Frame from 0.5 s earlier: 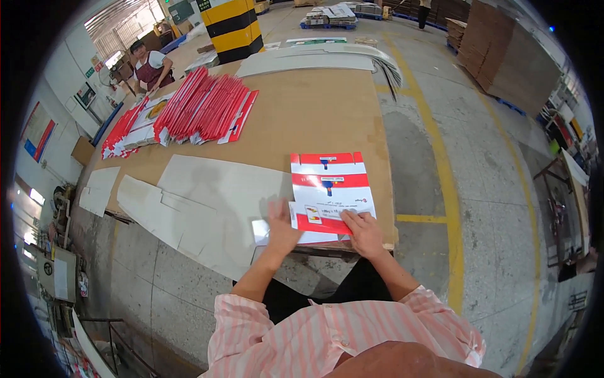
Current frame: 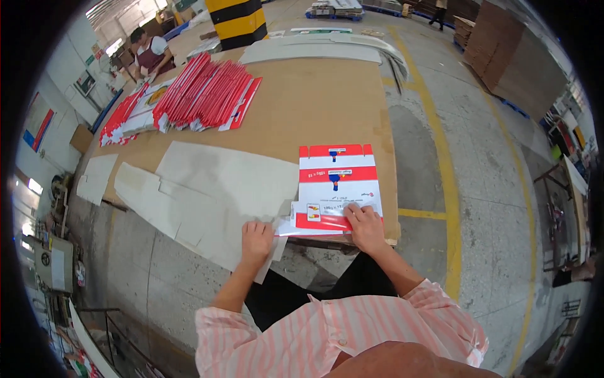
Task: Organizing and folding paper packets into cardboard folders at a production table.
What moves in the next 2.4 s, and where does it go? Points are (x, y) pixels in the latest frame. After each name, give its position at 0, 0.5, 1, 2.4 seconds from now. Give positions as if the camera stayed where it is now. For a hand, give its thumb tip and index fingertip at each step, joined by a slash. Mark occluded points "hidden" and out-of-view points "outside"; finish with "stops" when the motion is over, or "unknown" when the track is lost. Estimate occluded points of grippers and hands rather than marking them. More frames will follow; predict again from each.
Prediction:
red and white printed cardboard folder: (337, 194) (338, 189) (339, 188) (332, 135)
left hand: (275, 237)/(266, 224) (244, 218)/(236, 216) (261, 212)/(261, 209) (269, 223)/(259, 205)
right hand: (354, 227)/(349, 210) (363, 226)/(353, 204) (360, 224)/(354, 204) (368, 169)/(363, 160)

